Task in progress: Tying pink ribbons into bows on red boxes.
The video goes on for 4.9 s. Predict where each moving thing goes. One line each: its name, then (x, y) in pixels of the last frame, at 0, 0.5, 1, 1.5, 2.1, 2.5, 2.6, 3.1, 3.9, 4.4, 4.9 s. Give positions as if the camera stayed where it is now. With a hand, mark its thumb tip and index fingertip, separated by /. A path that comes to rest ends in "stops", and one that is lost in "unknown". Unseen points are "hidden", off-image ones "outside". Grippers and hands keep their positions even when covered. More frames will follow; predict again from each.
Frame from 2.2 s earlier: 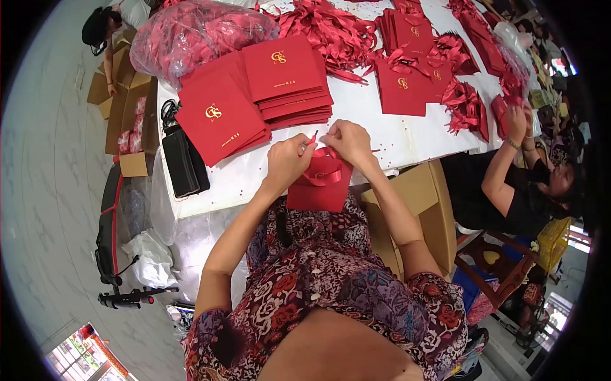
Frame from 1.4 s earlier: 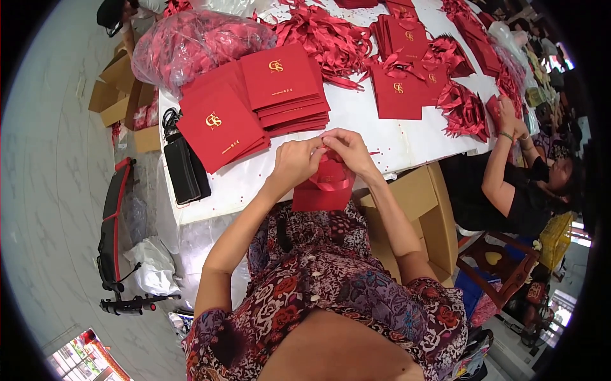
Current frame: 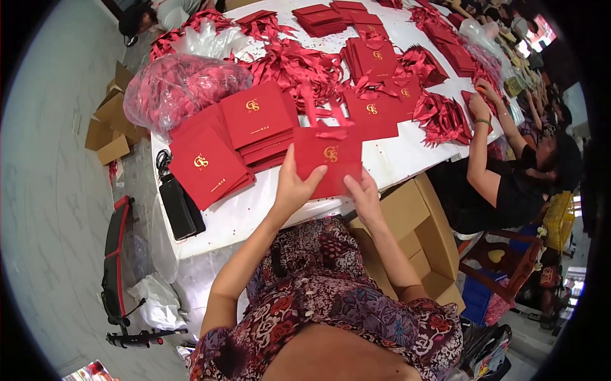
red paper gift bag with gold logo: (328, 161) (369, 113) stops
red paper gift bag with gold logo: (255, 113) (255, 113) (262, 115) (298, 192) (303, 194) (302, 199) (305, 198) (304, 203) (290, 204) (294, 204) (287, 196)
pink satin ribbon: (330, 129) (372, 94) stops
pink satin ribbon: hidden hidden (310, 110) (327, 115) (353, 207) (345, 217) (346, 217) (331, 207) (323, 203) (315, 198) (314, 190)
left hand: (326, 166)/(310, 142) (284, 147)/(275, 120) (277, 145)/(278, 123) (314, 223)/(319, 204) (306, 189)/(294, 164) (306, 184)/(302, 168) (304, 184)/(302, 170) (303, 184)/(306, 173) (307, 191)/(307, 186) (302, 186)/(296, 180) (318, 191)/(312, 192)
right hand: (351, 171)/(348, 160) (380, 122)/(392, 112) (306, 113)/(307, 106) (344, 127)/(346, 126) (338, 175)/(335, 170) (313, 176)/(315, 174) (313, 177)/(315, 175) (310, 177)/(314, 175) (308, 179)/(311, 185) (310, 179)/(311, 180) (312, 175)/(315, 178)

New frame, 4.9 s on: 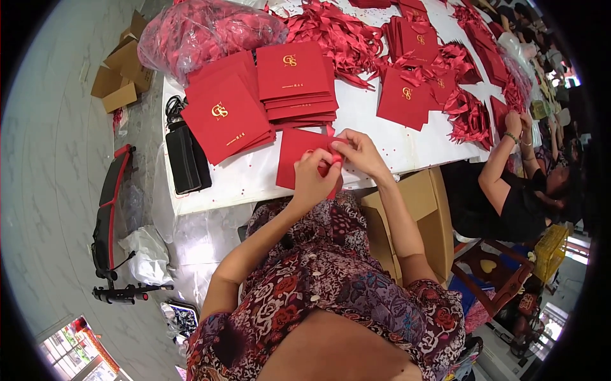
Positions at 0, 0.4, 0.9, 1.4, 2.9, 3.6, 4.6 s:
red paper gift bag with gold logo: (307, 162) (337, 156) (339, 156) (333, 157) (336, 165) (327, 174) (314, 187)
pink satin ribbon: (334, 160) (331, 153) (324, 170) (336, 142) (329, 154) (334, 185) (333, 166)
left hand: (340, 163)/(332, 162) (313, 168)/(314, 172) (309, 163)/(315, 165) (312, 150)/(306, 134) (317, 157)/(316, 149) (320, 161)/(321, 157) (316, 145)/(309, 144)
right hand: (334, 144)/(336, 148) (359, 137)/(365, 129) (326, 160)/(325, 154) (334, 141)/(336, 136) (323, 156)/(328, 153) (326, 155)/(324, 158) (345, 135)/(355, 139)

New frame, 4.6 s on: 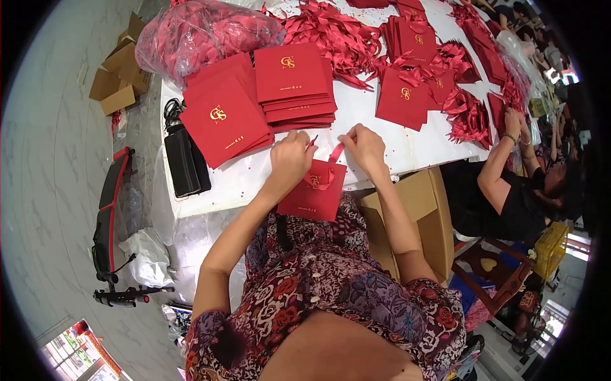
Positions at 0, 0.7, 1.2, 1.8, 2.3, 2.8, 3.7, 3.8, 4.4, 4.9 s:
red paper gift bag with gold logo: (312, 189) (316, 191) (322, 168) (305, 175) (305, 170) (305, 171) (309, 172) (309, 172) (309, 174) (303, 179)
pink satin ribbon: (330, 167) (327, 175) (345, 154) (324, 129) (321, 129) (315, 131) (323, 130) (323, 130) (316, 132) (312, 137)
pink satin ribbon: hidden hidden hidden (351, 82) (350, 80) (337, 127) (357, 167) (358, 168) (361, 176) (332, 173)
left hand: (313, 147)/(305, 145) (321, 147)/(319, 149) (304, 175)/(308, 157) (300, 197)/(309, 169) (318, 199)/(316, 164) (327, 158)/(332, 149) (315, 160)/(313, 140) (315, 157)/(313, 140) (317, 156)/(320, 147) (310, 165)/(314, 158)
right hand: (342, 136)/(352, 139) (324, 139)/(322, 142) (355, 118)/(350, 121) (352, 96)/(350, 98) (352, 86)/(356, 86) (339, 143)/(339, 143) (328, 154)/(330, 149) (327, 153)/(330, 148) (325, 154)/(330, 151) (323, 158)/(324, 155)

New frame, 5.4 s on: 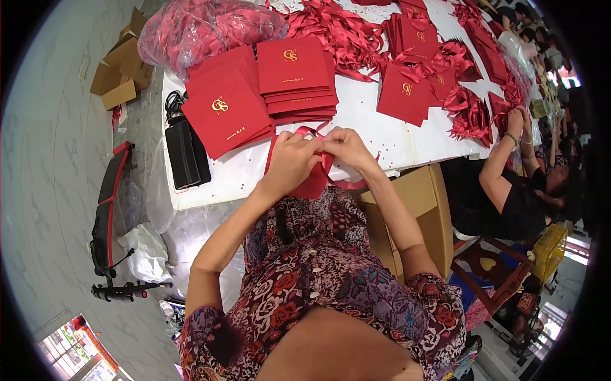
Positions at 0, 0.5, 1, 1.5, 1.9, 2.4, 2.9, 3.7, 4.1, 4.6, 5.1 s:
red paper gift bag with gold logo: (302, 170) (300, 173) (306, 170) (308, 166) (308, 168) (315, 171) (319, 171) (323, 171) (324, 169) (318, 174) (321, 177)
pink satin ribbon: (340, 181) (322, 159) (326, 154) (326, 153) (304, 155) (305, 149) (310, 152) (308, 152) (311, 154) (317, 169) (325, 182)
left hand: (321, 159)/(320, 151) (313, 151)/(306, 144) (314, 146)/(309, 136) (302, 165)/(305, 167) (291, 153)/(291, 150) (298, 162)/(289, 143) (301, 160)/(298, 145) (301, 155)/(300, 148) (302, 158)/(306, 152) (308, 157)/(300, 151) (314, 166)/(312, 161)
right hand: (320, 145)/(321, 148) (332, 165)/(339, 159) (327, 139)/(331, 142) (346, 130)/(348, 127) (298, 163)/(298, 155) (306, 152)/(307, 148) (311, 153)/(314, 150) (310, 157)/(313, 154) (309, 157)/(314, 154) (316, 154)/(318, 147) (316, 155)/(316, 158)

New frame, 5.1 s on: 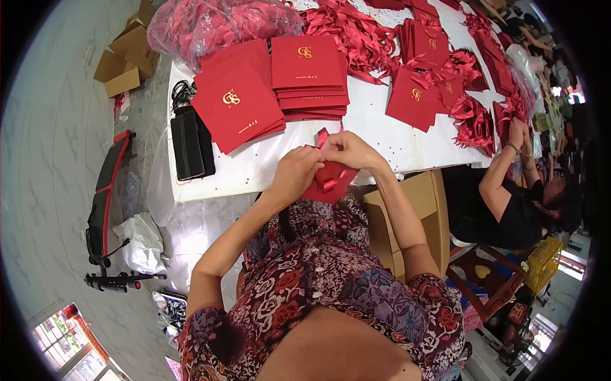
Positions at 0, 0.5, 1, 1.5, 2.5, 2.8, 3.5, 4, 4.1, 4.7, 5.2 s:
red paper gift bag with gold logo: (327, 176) (322, 187) (322, 187) (324, 185) (348, 172) (361, 145) (415, 96) stops
red paper gift bag with gold logo: (305, 61) (305, 61) (305, 61) (305, 61) (305, 61) (305, 61) (305, 61) (305, 61) (306, 61) (326, 131) (320, 161)
pink satin ribbon: (323, 136) (324, 137) (329, 135) (328, 153) (364, 124) (368, 92) (426, 71) stops
pink satin ribbon: (330, 181) (330, 165) (331, 170) (332, 174) (368, 147) (382, 122) (427, 79) stops
pink satin ribbon: hidden hidden hidden hidden hidden hidden (364, 77) (359, 77) (357, 79) (366, 97) (358, 133)
left hand: (321, 165)/(319, 160) (316, 155)/(304, 152) (322, 145)/(314, 139) (323, 141)/(320, 139) (341, 178)/(339, 147) (355, 150)/(348, 123) (287, 135)/(283, 105) (318, 115)/(317, 85) (322, 108)/(320, 79) (327, 169)/(339, 157) (325, 161)/(324, 139)
right hand: (323, 154)/(322, 157) (346, 121)/(349, 126) (339, 135)/(345, 136) (330, 137)/(329, 138) (380, 111)/(379, 106) (403, 131)/(400, 124) (418, 106)/(433, 102) (371, 83)/(373, 75) (369, 85)/(370, 79) (379, 133)/(374, 122) (370, 172)/(361, 173)

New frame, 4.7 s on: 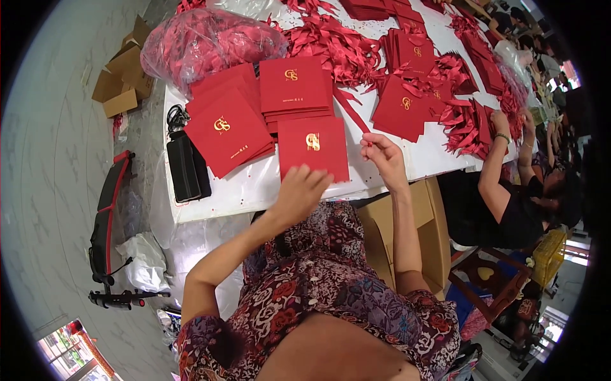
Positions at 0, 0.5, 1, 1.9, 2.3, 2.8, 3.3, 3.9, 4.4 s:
red paper gift bag with gold logo: (313, 150) (310, 178) (314, 185) (312, 189) (313, 200) (308, 196) (299, 191) (324, 200) (305, 189)
pink satin ribbon: (351, 112) (344, 149) (328, 172) (335, 179) (330, 177) (328, 176) (329, 187) (335, 176) (326, 167)
left hand: (318, 186)/(329, 174) (316, 177)/(314, 157) (320, 177)/(314, 154) (316, 175)/(317, 161) (314, 180)/(313, 165) (314, 180)/(315, 166) (315, 182)/(318, 176) (330, 192)/(326, 184) (313, 168)/(307, 161)
right hand: (366, 146)/(361, 136) (358, 187)/(350, 188) (331, 173)/(332, 177) (325, 171)/(334, 175) (323, 175)/(329, 172) (318, 175)/(324, 175) (327, 170)/(327, 168) (333, 140)/(329, 146) (334, 184)/(343, 178)

